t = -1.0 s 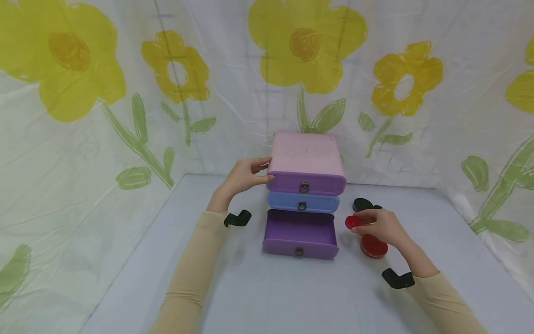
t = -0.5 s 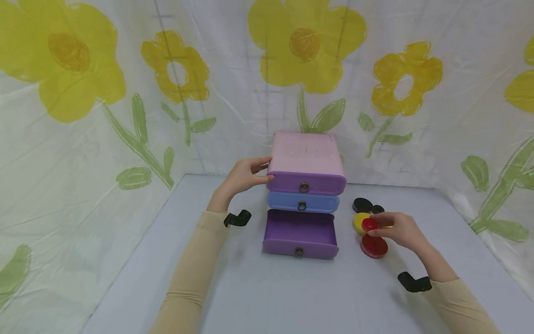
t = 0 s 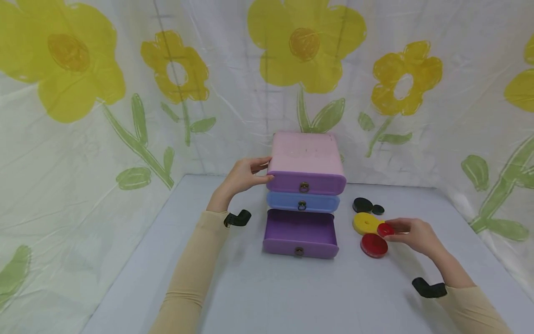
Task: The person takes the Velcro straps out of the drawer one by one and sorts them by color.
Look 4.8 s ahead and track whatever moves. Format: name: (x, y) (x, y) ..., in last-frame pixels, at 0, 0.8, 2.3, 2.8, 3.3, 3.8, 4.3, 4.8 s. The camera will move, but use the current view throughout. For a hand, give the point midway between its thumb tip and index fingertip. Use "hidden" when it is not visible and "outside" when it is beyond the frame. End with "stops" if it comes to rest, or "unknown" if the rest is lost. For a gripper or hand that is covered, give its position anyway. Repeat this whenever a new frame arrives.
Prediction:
small red Velcro strap roll: (385, 230) (396, 241) (394, 245) stops
right hand: (382, 232) (393, 243) (391, 244) (387, 233) (366, 230) (340, 238) (318, 249) (305, 261)

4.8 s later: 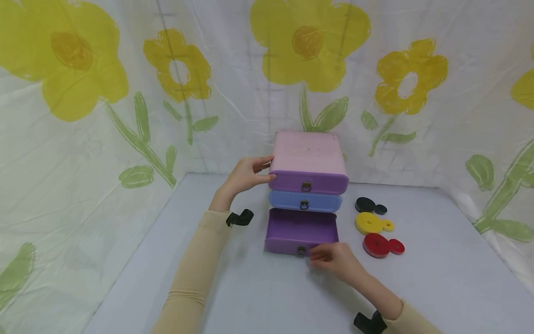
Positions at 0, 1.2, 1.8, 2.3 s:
purple plastic drawer: (302, 237) (303, 230) (303, 223) (302, 217)
right hand: (307, 260) (300, 248) (301, 236) (299, 227)

